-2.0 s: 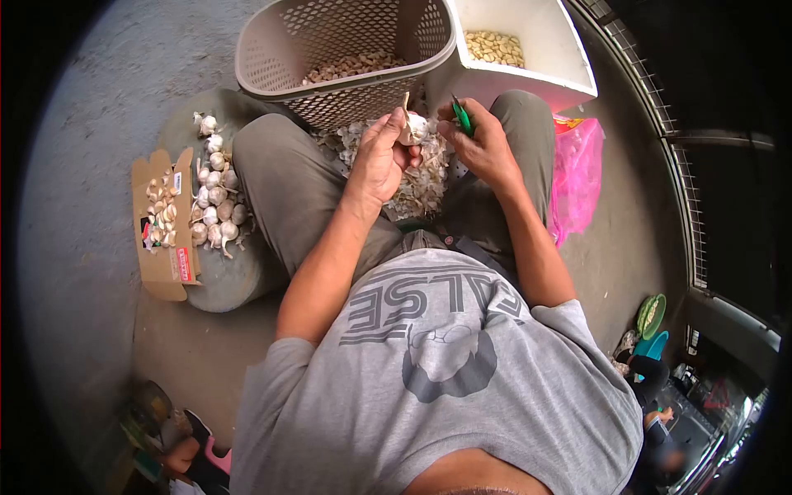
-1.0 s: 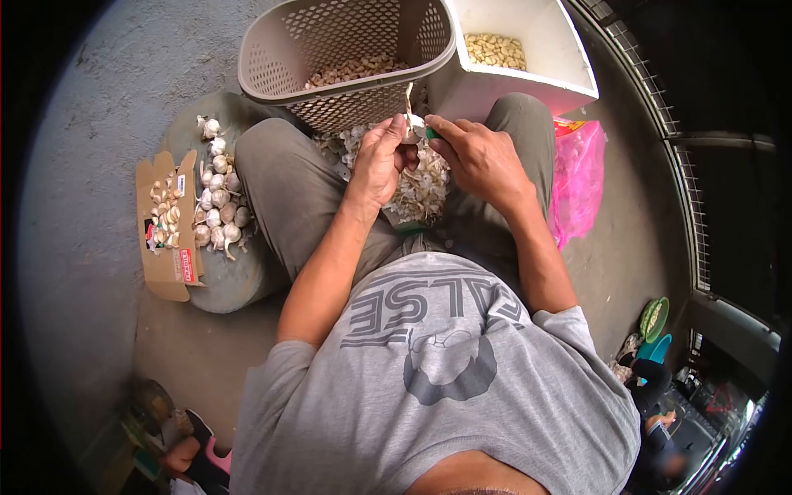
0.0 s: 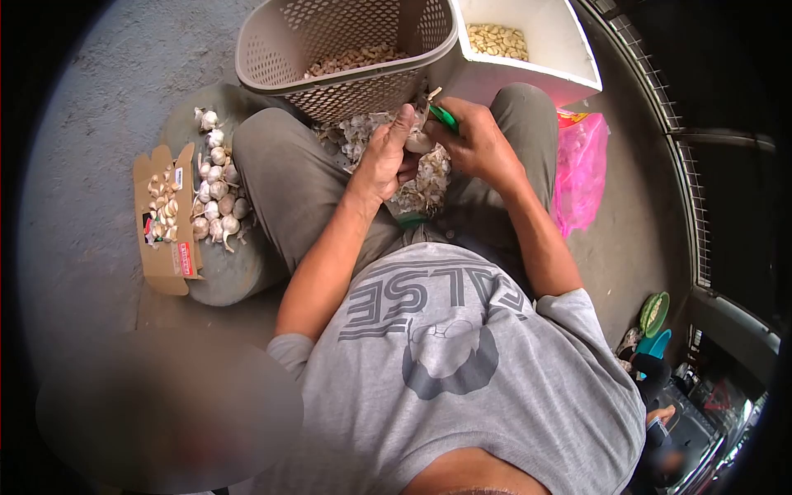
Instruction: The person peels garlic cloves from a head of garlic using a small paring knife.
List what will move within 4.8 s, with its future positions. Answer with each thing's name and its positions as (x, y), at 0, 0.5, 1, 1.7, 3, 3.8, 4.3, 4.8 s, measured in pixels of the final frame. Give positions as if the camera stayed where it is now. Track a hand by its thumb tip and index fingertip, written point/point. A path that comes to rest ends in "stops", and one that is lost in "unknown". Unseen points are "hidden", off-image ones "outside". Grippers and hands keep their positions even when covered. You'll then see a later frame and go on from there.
garlic bulb with stem: (420, 137) (428, 131) (422, 137) (417, 124) (360, 113) (391, 122) (398, 130) (384, 117)
green utility knife: (444, 119) (455, 109) (455, 114) (454, 108) (473, 118) (414, 93) (416, 106) (412, 104)
left hand: (404, 107)/(427, 132) (419, 114)/(429, 119) (411, 117)/(425, 131) (421, 110)/(435, 124) (343, 95)/(379, 103) (373, 95)/(396, 116) (380, 103)/(396, 131) (362, 100)/(388, 119)
right hand: (432, 132)/(443, 126) (440, 117)/(442, 120) (444, 125)/(447, 127) (433, 115)/(445, 117) (441, 127)/(447, 124) (395, 103)/(401, 102) (402, 116)/(415, 115) (395, 110)/(407, 106)

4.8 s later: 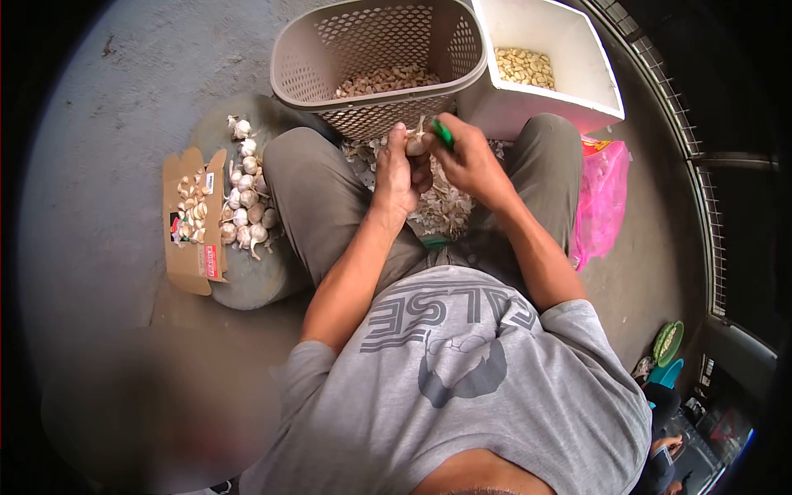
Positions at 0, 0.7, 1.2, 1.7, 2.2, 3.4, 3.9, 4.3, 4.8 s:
garlic bulb with stem: (416, 144) (423, 146) (409, 138) (441, 140) (428, 155) (437, 136) (433, 146) (435, 142) (434, 153)
green utility knife: (443, 134) (466, 134) (476, 116) (464, 135) (453, 125) (472, 113) (453, 126) stops
left hand: (395, 125)/(419, 145) (407, 123)/(425, 145) (390, 121)/(413, 136) (406, 122)/(430, 136) (409, 129)/(423, 132) (424, 138)/(430, 145) (417, 136)/(421, 141) (421, 135)/(427, 139) (419, 130)/(437, 141)
right hand: (427, 138)/(439, 135) (446, 116)/(450, 126) (452, 122)/(457, 114) (446, 110)/(442, 127) (427, 128)/(435, 132) (447, 117)/(451, 124) (439, 132)/(443, 132) (442, 127)/(450, 129) (433, 127)/(440, 137)

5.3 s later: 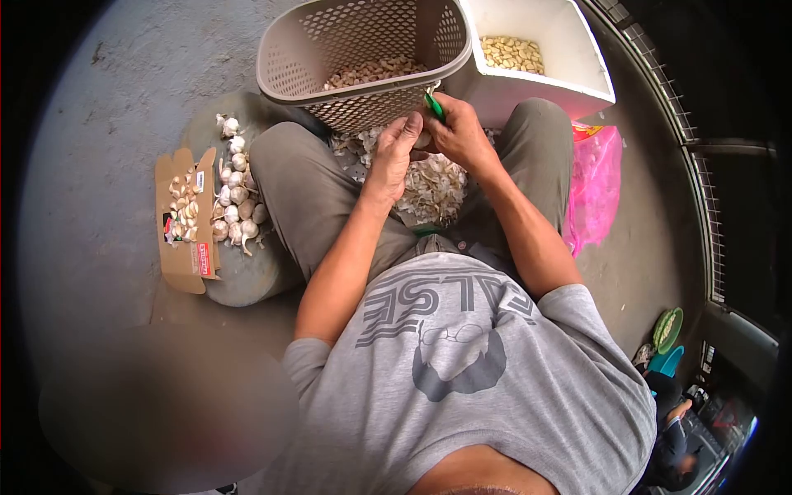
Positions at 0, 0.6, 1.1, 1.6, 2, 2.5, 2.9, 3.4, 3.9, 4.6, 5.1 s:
garlic bulb with stem: (421, 137) (401, 131) (408, 131) (408, 132) (401, 131) (403, 121) (406, 134) (392, 128) (394, 125) (394, 129) (401, 135)
green utility knife: (436, 108) (425, 122) (438, 109) (437, 110) (433, 112) (419, 121) (437, 119) (458, 115) (412, 128) (414, 129) (413, 139)
left hand: (411, 114)/(431, 119) (375, 110)/(407, 120) (385, 111)/(414, 120) (383, 111)/(412, 126) (378, 109)/(410, 122) (384, 114)/(416, 120) (392, 115)/(409, 119) (380, 119)/(390, 115) (380, 112)/(387, 114) (381, 113)/(396, 109) (397, 116)/(397, 125)
right hand: (415, 112)/(417, 111) (402, 133)/(412, 112) (415, 116)/(417, 110) (415, 113)/(420, 117) (409, 118)/(420, 121) (397, 137)/(404, 113) (409, 121)/(410, 119) (438, 103)/(437, 96) (417, 138)/(416, 127) (419, 138)/(417, 128) (428, 146)/(427, 138)

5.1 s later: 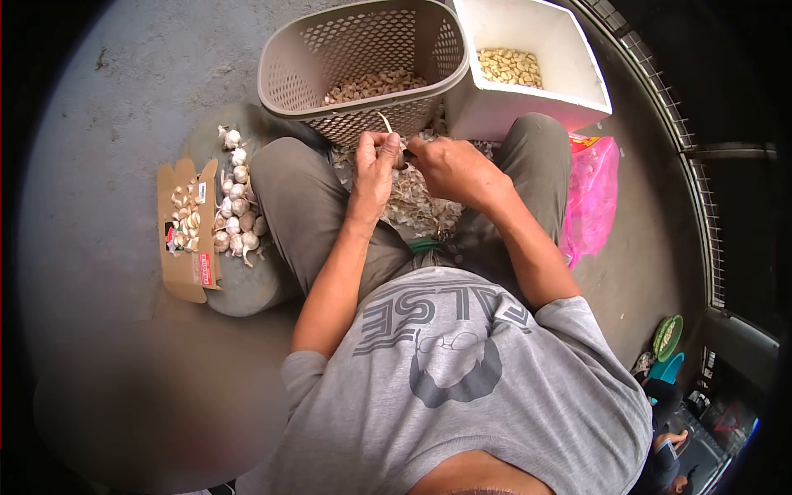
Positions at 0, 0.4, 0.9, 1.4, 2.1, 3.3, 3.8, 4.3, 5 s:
garlic bulb with stem: (398, 152) (395, 165) (400, 160) (395, 152) (386, 155) (386, 147) (375, 148) (392, 158) (395, 156)
green utility knife: (410, 156) (413, 162) (419, 154) (410, 160) (415, 176) (420, 173) (442, 178) (436, 156) (451, 154)
garlic clove: hidden hidden hidden hidden hidden hidden (402, 165) (403, 139) (421, 134)
left hand: (394, 133)/(394, 142) (393, 133)/(399, 151) (393, 129)/(400, 147) (381, 125)/(395, 138) (363, 129)/(382, 139) (360, 127)/(379, 131) (352, 127)/(372, 134) (393, 137)/(401, 144) (415, 144)/(416, 149)
right hand: (425, 163)/(424, 155) (412, 173)/(409, 163) (421, 160)/(420, 150) (410, 168)/(420, 165) (393, 170)/(404, 169) (397, 154)/(404, 152) (406, 166)/(401, 162) (405, 141)/(406, 135) (420, 140)/(419, 134)

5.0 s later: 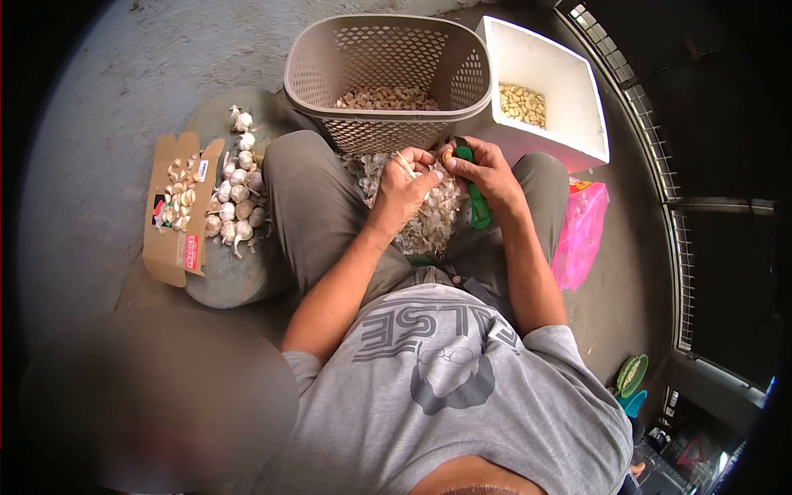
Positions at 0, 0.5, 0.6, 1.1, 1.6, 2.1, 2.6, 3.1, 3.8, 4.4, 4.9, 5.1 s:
garlic bulb with stem: (418, 172) (414, 180) (413, 176) (409, 171) (411, 187) (412, 168) (420, 164) (419, 176) stops
green utility knife: (471, 181) (485, 160) (478, 165) (454, 187) (457, 188) (463, 183) (440, 169) (437, 173) (471, 193) (472, 194) (468, 194) (474, 179)
garlic clove: (447, 156) (464, 125) (455, 130) (422, 152) (423, 173) (423, 165) hidden hidden (448, 160) (448, 168) (450, 156) (460, 122)
left hand: (440, 165)/(438, 170) (425, 156)/(433, 158) (422, 150)/(429, 147) (416, 146)/(419, 154) (416, 154)/(423, 164) (404, 150)/(411, 150) (423, 149)/(423, 157) (417, 155)/(424, 163) (424, 154)/(427, 160) (434, 169)/(436, 172) (440, 177)/(438, 179) (433, 164)/(436, 168)
right hand: (445, 162)/(445, 156) (477, 126)/(467, 125) (467, 131)/(460, 133) (433, 148)/(430, 148) (427, 173)/(428, 169) (429, 168)/(427, 155) (423, 179)/(437, 171) (424, 185)/(439, 174) (450, 158)/(448, 153) (452, 162)/(444, 161) (453, 155)/(451, 150) (466, 136)/(466, 123)

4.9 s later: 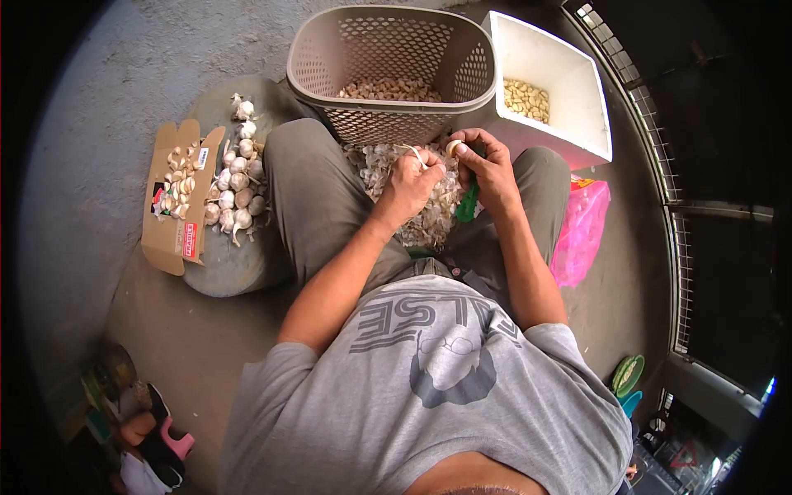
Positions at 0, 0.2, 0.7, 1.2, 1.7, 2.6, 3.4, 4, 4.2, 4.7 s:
garlic bulb with stem: (423, 166) (419, 165) (423, 163) (419, 156) (414, 153) (442, 161) stops
green utility knife: (470, 186) (476, 171) (461, 183) (459, 187) (458, 191) (460, 190) (453, 178) (451, 170) (461, 170) (468, 175)
garlic clove: (453, 147) (464, 113) hidden hidden hidden hidden hidden hidden hidden hidden
left hand: (442, 168)/(439, 170) (435, 155)/(438, 159) (417, 141)/(423, 145) (417, 146)/(418, 150) (402, 140)/(416, 136) (433, 146)/(447, 146) (437, 149)/(443, 144) (438, 146)/(442, 138) (442, 157)/(448, 142) (439, 156)/(445, 143)
right hand: (456, 146)/(454, 142) (470, 128)/(469, 115) (426, 162)/(428, 150) (416, 168)/(431, 160) (438, 154)/(434, 138) (459, 200)/(457, 184) (458, 187)/(452, 170) (451, 179)/(450, 175) (461, 179)/(456, 169) (474, 189)/(469, 172)

